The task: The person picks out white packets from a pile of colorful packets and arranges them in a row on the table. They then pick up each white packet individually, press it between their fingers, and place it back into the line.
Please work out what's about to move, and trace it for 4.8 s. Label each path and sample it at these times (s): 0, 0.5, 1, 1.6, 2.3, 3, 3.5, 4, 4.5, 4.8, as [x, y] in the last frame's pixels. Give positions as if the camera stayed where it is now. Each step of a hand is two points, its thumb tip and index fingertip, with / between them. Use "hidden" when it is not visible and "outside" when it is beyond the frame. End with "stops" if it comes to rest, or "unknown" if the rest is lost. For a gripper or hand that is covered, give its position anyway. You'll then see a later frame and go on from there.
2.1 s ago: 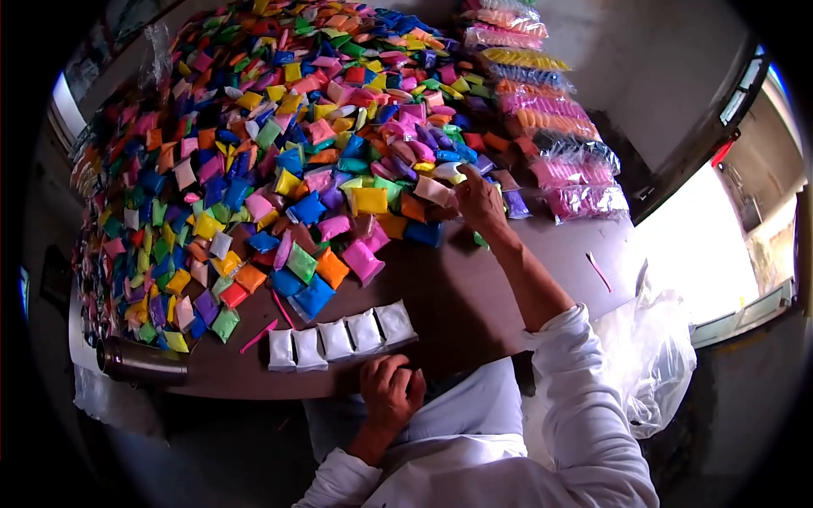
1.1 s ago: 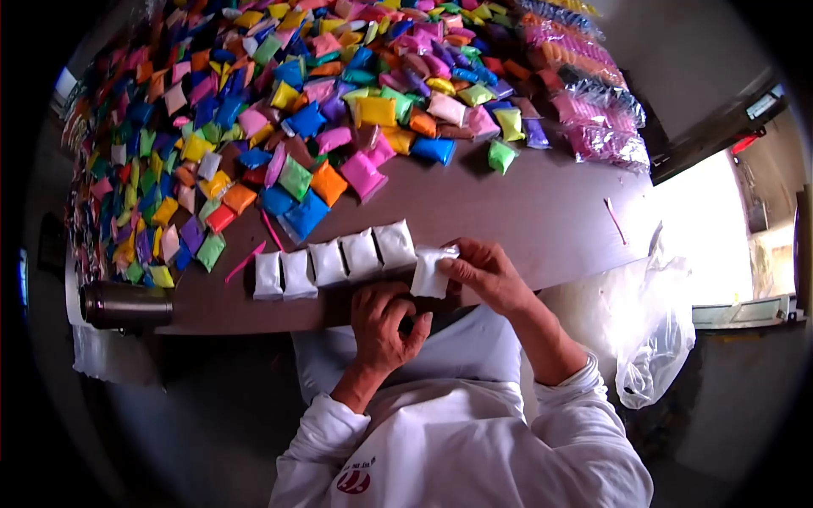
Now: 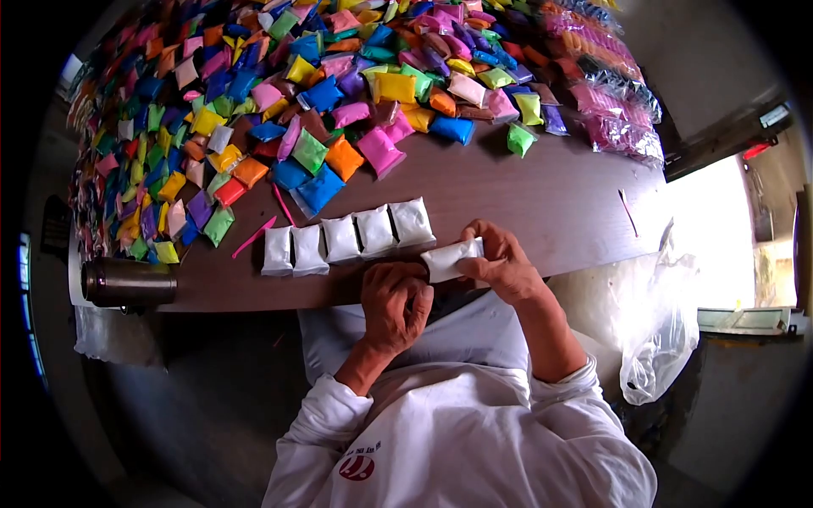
white packet: [452, 259] [440, 290] [429, 280] [433, 272] [464, 236] [445, 219] [435, 217] [432, 220] [421, 224] [427, 224]
right hand: [463, 266]/[457, 236] [445, 294]/[446, 279] [442, 287]/[435, 276] [436, 282]/[428, 267] [463, 228]/[469, 213] [448, 216]/[459, 190] [429, 226]/[436, 203] [428, 225]/[435, 202] [422, 231]/[425, 210] [432, 154]/[439, 120]

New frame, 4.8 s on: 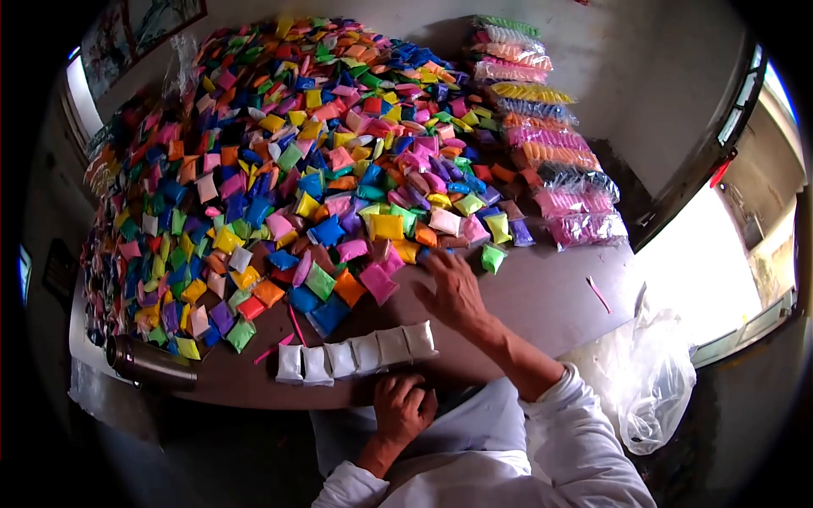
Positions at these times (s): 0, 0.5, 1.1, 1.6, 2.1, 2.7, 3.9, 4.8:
white packet: hidden hidden [427, 175] [432, 179] [437, 361] [443, 392] [454, 439] [453, 438]
left hand: [431, 392]/[423, 395] [431, 393]/[422, 395] [431, 393]/[421, 396] [431, 395]/[422, 397] [432, 392]/[422, 393] [438, 406]/[432, 396] [457, 457]/[459, 457] [454, 454]/[457, 459]
right hand: [419, 285]/[423, 258] [421, 190]/[419, 171] [438, 181]/[435, 168] [439, 189]/[442, 183] [446, 371]/[436, 359] [451, 406]/[444, 392] [457, 446]/[452, 448] [455, 444]/[452, 448]

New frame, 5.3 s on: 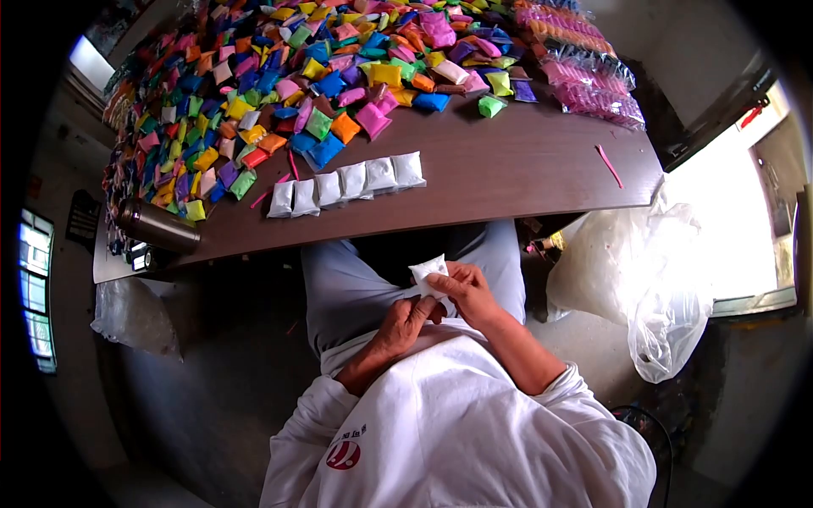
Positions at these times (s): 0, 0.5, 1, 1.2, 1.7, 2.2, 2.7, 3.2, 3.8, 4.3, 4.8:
white packet: [429, 276] [439, 279] [435, 281] [436, 282] [434, 280] [437, 283] [428, 274] [436, 278] [430, 283] [456, 199] [439, 163]
left hand: [429, 295]/[438, 314] [420, 293]/[437, 321] [428, 297]/[442, 302] [430, 299]/[441, 303] [423, 294]/[437, 305] [433, 299]/[442, 316] [432, 295]/[435, 306] [433, 297]/[442, 306] [434, 300]/[438, 306] [420, 292]/[435, 310] [412, 286]/[421, 303]
right hand: [435, 275]/[425, 285] [444, 269]/[435, 270] [432, 285]/[428, 293] [432, 281]/[430, 293] [439, 269]/[432, 278] [433, 275]/[430, 279] [424, 288]/[444, 274] [444, 273]/[438, 280] [432, 286]/[427, 294] [460, 193]/[463, 184] [437, 156]/[448, 141]

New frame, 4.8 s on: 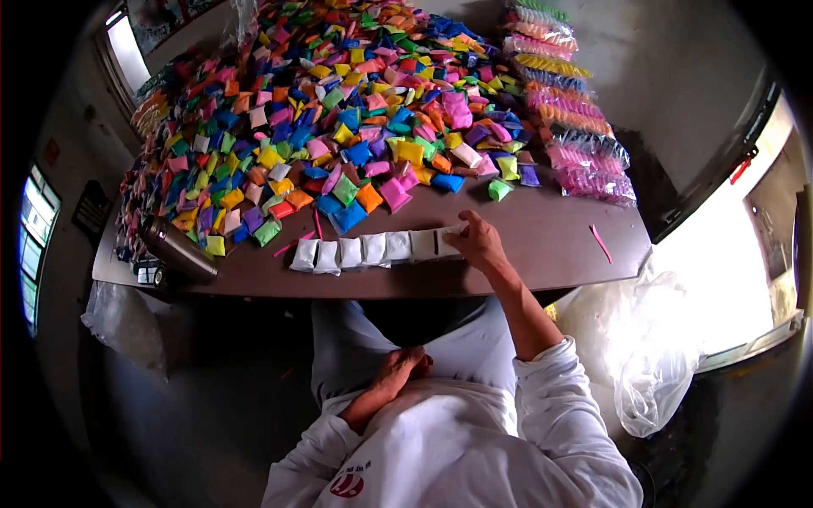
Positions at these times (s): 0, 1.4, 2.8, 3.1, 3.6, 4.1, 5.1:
white packet: hidden hidden [386, 148] [386, 148] [388, 143] [417, 222] [428, 326]
left hand: [419, 347]/[425, 363] [402, 325]/[410, 336] [400, 327]/[408, 339] [404, 328]/[412, 339] [403, 328]/[411, 340] [407, 329]/[413, 344] [413, 330]/[432, 338]
right hand: [450, 234]/[460, 221] [463, 125]/[467, 109] [398, 153]/[398, 145] [413, 138]/[419, 136] [383, 139]/[388, 139] [424, 215]/[418, 211] [434, 326]/[425, 321]

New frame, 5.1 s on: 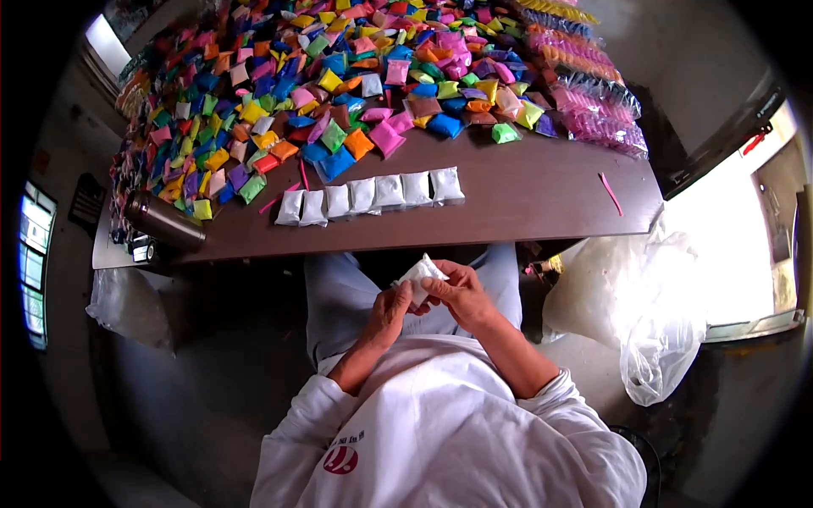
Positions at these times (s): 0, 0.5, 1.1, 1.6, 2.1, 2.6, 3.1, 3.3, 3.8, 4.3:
white packet: [422, 278] [425, 290] [433, 296] stops
left hand: [405, 284]/[427, 291] [432, 310]/[434, 311] [438, 313]/[440, 319] [435, 310]/[439, 313] [434, 310]/[438, 315] [433, 306]/[439, 315] stops
right hand: [427, 279]/[418, 273] [421, 285]/[421, 293] [429, 288]/[430, 300] stops

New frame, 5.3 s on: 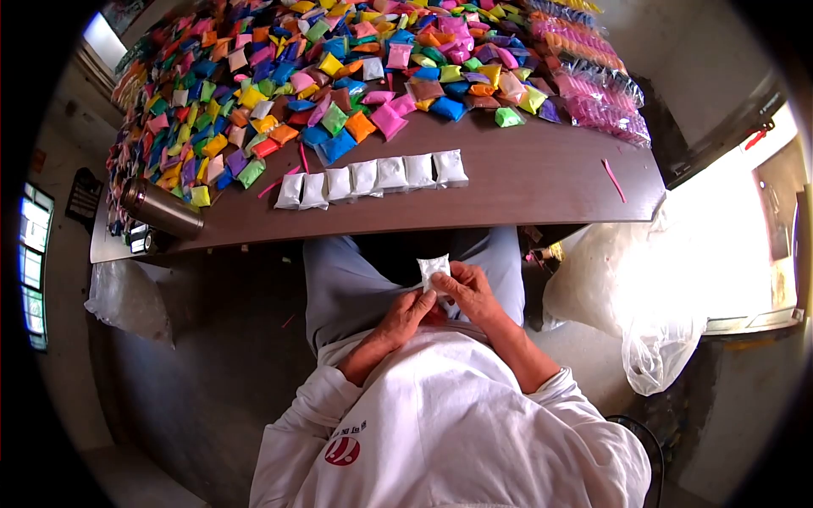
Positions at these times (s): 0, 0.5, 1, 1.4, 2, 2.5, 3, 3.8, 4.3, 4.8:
white packet: [434, 273] [435, 273] [436, 273] [439, 275] [444, 265] [479, 158] [477, 161] hidden hidden [458, 134]
white packet: [372, 69] [372, 69] [372, 69] [372, 69] [372, 69] [372, 69] [372, 69] [372, 69] [369, 60] [427, 178]
left hand: [431, 291]/[442, 301] [433, 290]/[441, 309] [435, 290]/[443, 308] [435, 290]/[443, 308] [433, 291]/[439, 313] [413, 281]/[416, 300] [411, 281]/[413, 298] [404, 272]/[409, 288] [400, 268]/[406, 282] [399, 264]/[410, 284]
right hand: [437, 277]/[432, 281] [440, 274]/[433, 278] [438, 272]/[432, 279] [443, 273]/[433, 279] [445, 270]/[442, 266] [482, 159]/[491, 143] [485, 159]/[491, 148] [385, 72]/[377, 57] [370, 63]/[366, 52] [436, 145]/[425, 152]

